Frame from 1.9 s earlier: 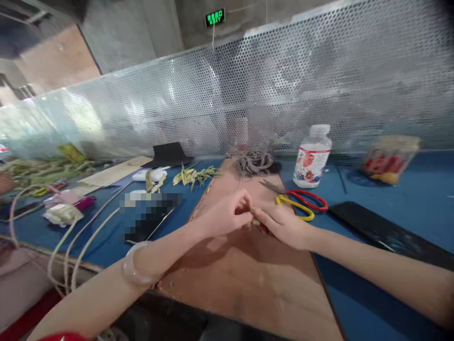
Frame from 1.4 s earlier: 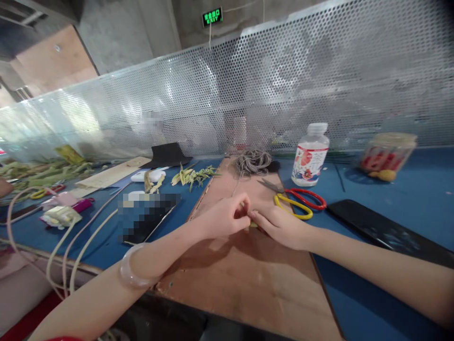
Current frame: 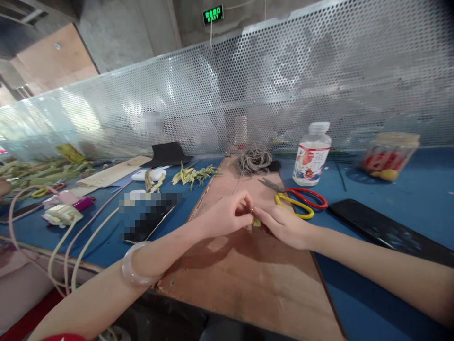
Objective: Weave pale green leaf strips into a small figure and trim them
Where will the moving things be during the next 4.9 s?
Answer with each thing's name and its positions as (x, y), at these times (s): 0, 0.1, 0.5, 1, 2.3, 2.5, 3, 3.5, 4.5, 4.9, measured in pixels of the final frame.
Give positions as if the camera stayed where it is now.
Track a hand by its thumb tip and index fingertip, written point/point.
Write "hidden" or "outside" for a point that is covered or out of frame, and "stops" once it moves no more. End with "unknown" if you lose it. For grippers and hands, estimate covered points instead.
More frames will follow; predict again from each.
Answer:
small pale green woven leaf figure: (257, 223) (257, 223) (256, 223) (256, 225) (254, 206) (253, 206) (254, 203) (255, 202) (254, 205) (253, 207)
left hand: (253, 218)/(252, 213) (251, 217)/(251, 212) (252, 218)/(251, 213) (250, 220)/(250, 215) (252, 202)/(248, 198) (253, 202)/(248, 199) (253, 204)/(248, 198) (253, 204)/(252, 196) (251, 203)/(259, 199) (250, 206)/(260, 201)
right hand: (254, 209)/(256, 230) (254, 209)/(258, 231) (254, 211)/(258, 231) (254, 214)/(255, 230) (260, 199)/(256, 218) (258, 200)/(254, 219) (259, 196)/(258, 214) (260, 195)/(258, 213) (256, 208)/(261, 223) (255, 208)/(251, 222)

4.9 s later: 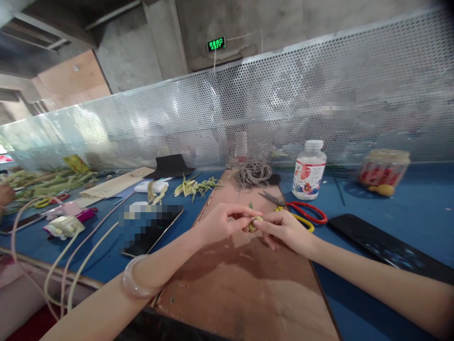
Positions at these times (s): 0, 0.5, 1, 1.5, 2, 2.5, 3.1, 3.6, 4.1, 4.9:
left hand: (252, 220)/(261, 216) (255, 222)/(263, 219) (257, 225)/(264, 222) (254, 218)/(254, 221) (253, 226)/(252, 227) (252, 219)/(250, 223) (249, 216)/(249, 219) (252, 218)/(252, 221) (247, 213)/(247, 217) (248, 215)/(249, 216)
right hand: (256, 222)/(252, 236) (254, 223)/(256, 233) (254, 227)/(266, 237) (253, 231)/(273, 240) (251, 235)/(262, 242) (254, 221)/(258, 225) (256, 218)/(262, 225) (257, 219)/(262, 226) (257, 218)/(255, 216) (253, 229)/(249, 218)

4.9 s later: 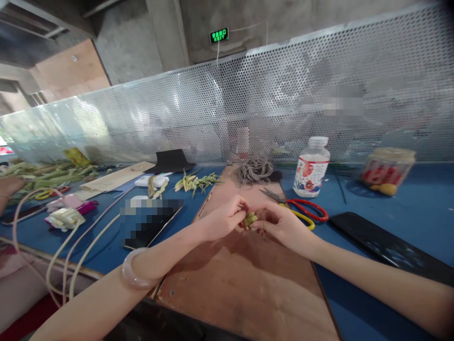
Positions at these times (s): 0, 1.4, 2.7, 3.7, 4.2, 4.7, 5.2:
small pale green woven leaf figure: (250, 221) (249, 232) (251, 223) (250, 216) (255, 215) stops
left hand: (248, 210)/(250, 212) (253, 222)/(253, 226) (250, 214)/(251, 214) (248, 208)/(248, 211) stops
right hand: (254, 224)/(249, 214) (253, 234)/(255, 228) (257, 222)/(250, 207) (257, 216)/(252, 213) (255, 224)/(253, 215) (256, 218)/(254, 215) (255, 222)/(252, 211)

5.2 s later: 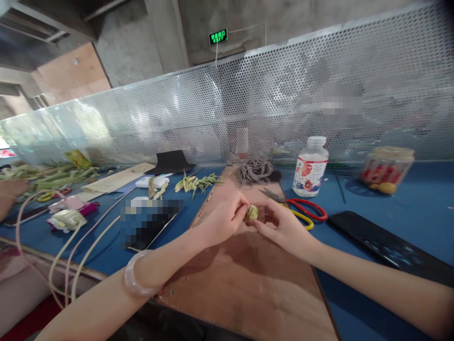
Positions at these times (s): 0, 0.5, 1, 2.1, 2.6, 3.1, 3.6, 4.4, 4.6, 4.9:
left hand: (247, 207)/(248, 210) (249, 210)/(250, 213) (248, 209)/(248, 212) (255, 217)/(253, 217) (255, 215)/(249, 216) (254, 216)/(250, 218) (252, 215)/(247, 215) stops
right hand: (253, 222)/(251, 210) (254, 220)/(254, 218) (255, 220)/(255, 218) (252, 223)/(259, 218) (254, 220)/(255, 217) (254, 218)/(255, 218) (256, 217)/(252, 215) (258, 214)/(254, 213) stops

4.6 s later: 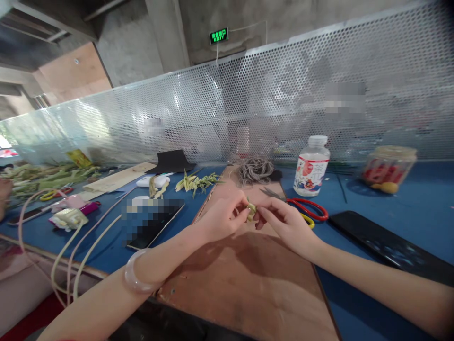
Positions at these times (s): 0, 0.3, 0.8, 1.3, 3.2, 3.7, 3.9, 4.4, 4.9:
small pale green woven leaf figure: (251, 211) (251, 211) (251, 214) (252, 211) (252, 223) (248, 221) (247, 221) (243, 219) (244, 214)
left hand: (251, 211)/(250, 212) (252, 211)/(250, 212) (248, 205)/(247, 211) (247, 203)/(247, 207) (246, 215)/(248, 213) (251, 227)/(253, 221) unknown
right hand: (261, 210)/(256, 215) (258, 211)/(255, 212) (259, 212)/(258, 215) (260, 211)/(261, 213) (255, 220)/(265, 232) unknown

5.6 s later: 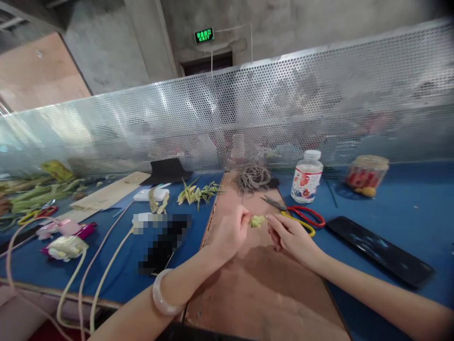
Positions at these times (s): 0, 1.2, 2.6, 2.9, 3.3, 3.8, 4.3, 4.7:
small pale green woven leaf figure: (257, 222) (263, 224) (260, 224) (263, 223) (270, 229) (271, 234) (276, 233) (281, 218)
left hand: (250, 216)/(250, 220) (268, 234)/(272, 228) (262, 233)/(266, 224) (265, 231)/(270, 223) (261, 223)/(263, 222) (264, 230)/(261, 241) (262, 228)/(260, 242) (253, 219)/(253, 233)
right hand: (269, 218)/(273, 234) (269, 230)/(270, 242) (271, 228)/(274, 238) (266, 233)/(262, 211) (267, 233)/(261, 225) (266, 238)/(261, 229) (268, 234)/(264, 232) (273, 225)/(273, 221)

